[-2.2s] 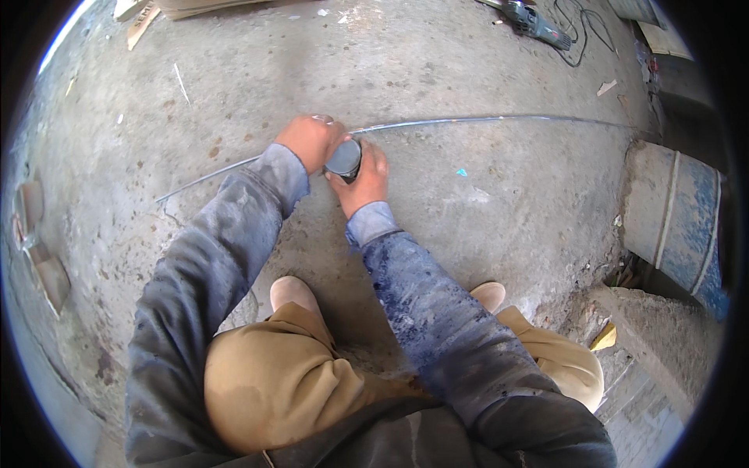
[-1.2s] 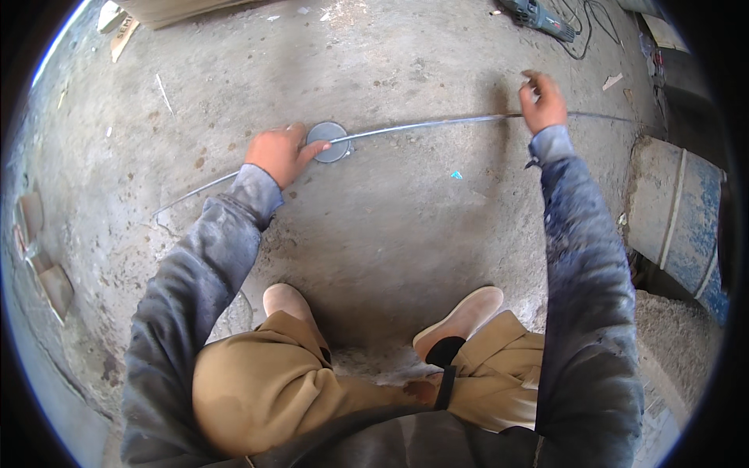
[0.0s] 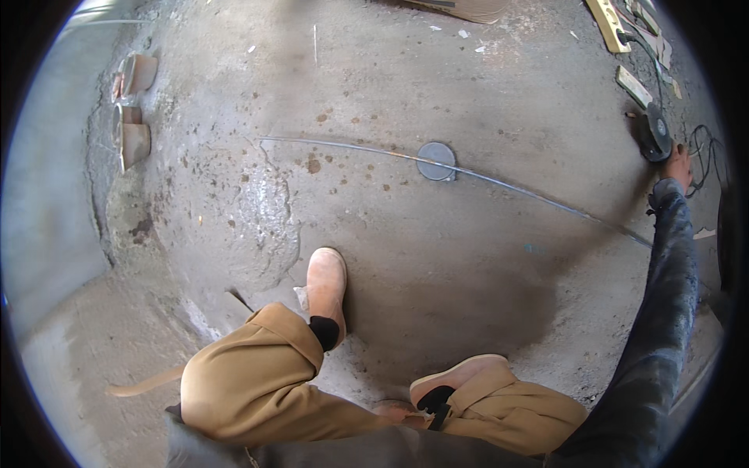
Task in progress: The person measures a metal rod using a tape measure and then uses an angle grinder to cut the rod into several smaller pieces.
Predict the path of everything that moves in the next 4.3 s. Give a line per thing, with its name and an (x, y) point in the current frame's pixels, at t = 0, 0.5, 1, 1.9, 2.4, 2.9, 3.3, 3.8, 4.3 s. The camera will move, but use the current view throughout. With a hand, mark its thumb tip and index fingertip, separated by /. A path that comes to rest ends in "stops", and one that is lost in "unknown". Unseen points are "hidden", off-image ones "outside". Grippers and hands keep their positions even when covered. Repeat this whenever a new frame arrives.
angle grinder: (655, 133) hidden hidden (522, 375) (517, 384) (504, 363) (570, 414) (500, 291) (458, 242)
black power cord: (702, 152) (671, 145) (625, 261) (639, 369) (638, 349) (571, 254) (626, 231) (608, 245) (606, 240)
left hand: (331, 287)/(330, 289) (305, 274)/(301, 279) (470, 362)/(494, 349) (447, 390)/(480, 333) (432, 249)/(458, 224) (438, 378)/(497, 349) (450, 390)/(513, 380) (389, 162)/(388, 150) (395, 157)/(389, 151)

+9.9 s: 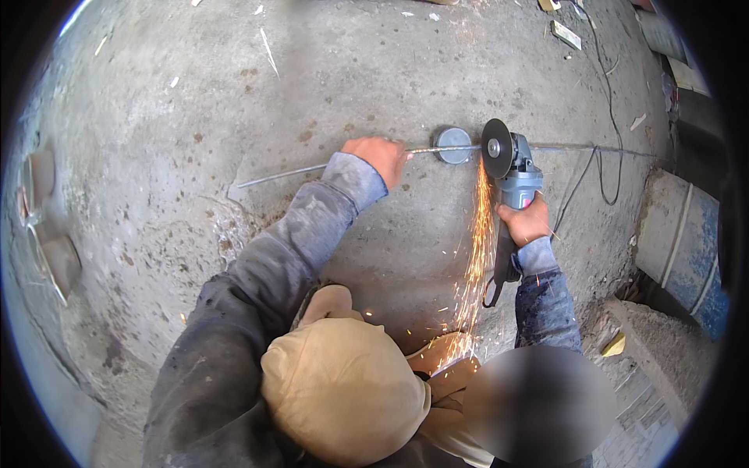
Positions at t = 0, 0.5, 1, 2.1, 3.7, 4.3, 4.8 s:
long metal rod: (477, 146) (478, 147) (479, 146) (478, 147) (639, 187) (617, 195) (587, 156)
short metal rod piece: hidden hidden hidden hidden (393, 114) (468, 217) (404, 166)
angle grinder: (517, 187) (518, 194) (519, 193) (519, 189) hidden (644, 223) (624, 226)
black power cord: (598, 154) (597, 151) (596, 151) (596, 152) (642, 209) (614, 197) (576, 161)
left hand: (408, 158)/(392, 157) (408, 157)/(393, 158) (408, 158)/(394, 158) (407, 158)/(394, 159) (411, 115)/(412, 108) (525, 233)/(516, 217) (483, 165)/(477, 155)

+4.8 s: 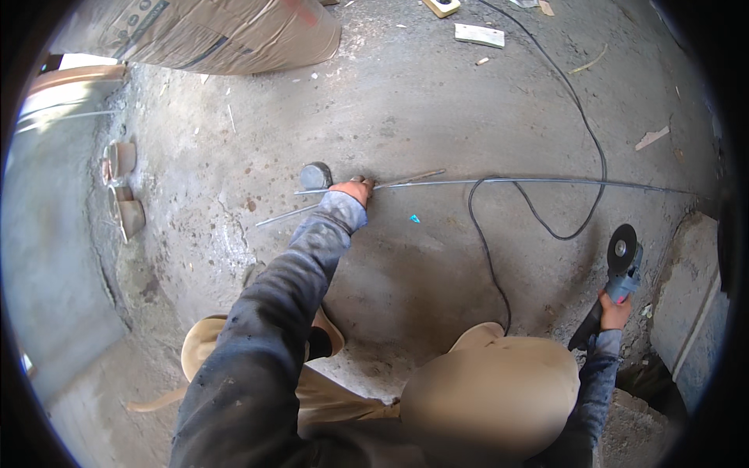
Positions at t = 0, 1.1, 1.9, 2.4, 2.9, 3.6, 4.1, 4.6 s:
short metal rod piece: (353, 193) (402, 178) (378, 266) stops
angle grinder: (618, 287) (578, 315) (577, 330) (582, 321) (579, 313) (587, 318) (639, 393) (611, 374)
black power cord: (521, 191) (510, 184) (460, 173) (314, 179) (312, 178) (445, 255) (497, 238) (497, 238)
left hand: (364, 193)/(366, 185) (424, 190)/(428, 180) (437, 193)/(431, 171) (293, 193)/(287, 181) (294, 195)/(289, 192) (471, 339)/(464, 321) (486, 290)/(480, 286) (446, 234)/(450, 216)
right hand: (603, 292)/(618, 285) (564, 315)/(572, 310) (569, 326)/(572, 321) (572, 319)/(573, 313) (568, 314)/(572, 305) (580, 316)/(581, 310) (636, 383)/(640, 386) (603, 368)/(615, 367)

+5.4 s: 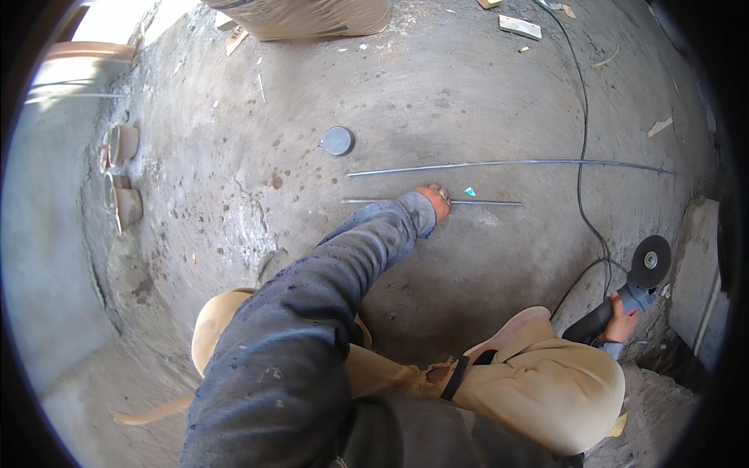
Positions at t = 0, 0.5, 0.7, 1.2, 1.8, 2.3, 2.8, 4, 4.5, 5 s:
short metal rod piece: (435, 201) (443, 177) (446, 182) (437, 185) (446, 176) (445, 176) stops
angle grinder: (632, 295) (628, 288) (625, 289) (621, 292) (621, 289) (623, 295) (621, 289) (617, 286) stops
left hand: (440, 208)/(440, 203) (451, 183)/(451, 179) (434, 193)/(441, 182) (364, 206)/(364, 191) (293, 175)/(292, 171) (497, 190)/(500, 182) (486, 180)/(486, 175) (450, 173)/(455, 165) (472, 171)/(472, 160) (357, 177)/(363, 183)
right hand: (616, 295)/(626, 291) (611, 287)/(623, 284) (609, 289)/(618, 285) (607, 289)/(616, 285) (605, 289)/(617, 283) (608, 293)/(619, 287) (607, 289)/(615, 285) (601, 288)/(612, 282) (599, 289)/(609, 283) (597, 283)/(605, 277)

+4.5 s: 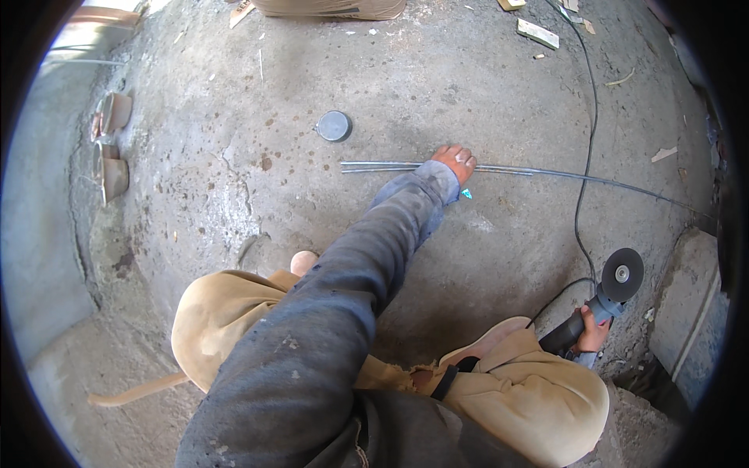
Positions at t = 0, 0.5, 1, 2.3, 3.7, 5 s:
long metal rod: (521, 170) (521, 170) (521, 170) (533, 172) (527, 175) (539, 182)
angle grinder: (602, 308) (599, 303) (598, 305) (563, 227) (559, 209) (577, 236)
black power cord: (580, 199) (580, 199) (580, 199) (606, 236) (594, 227) (629, 285)
left hand: (470, 172)/(471, 160) (350, 165)/(356, 172) (356, 162)/(357, 164) (517, 177)/(519, 166) (519, 180)/(522, 169) (528, 185)/(516, 182)
right hand: (586, 306)/(596, 301) (584, 300)/(592, 295) (582, 303)/(591, 298) (548, 240)/(561, 232) (544, 225)/(558, 218) (560, 253)/(576, 244)

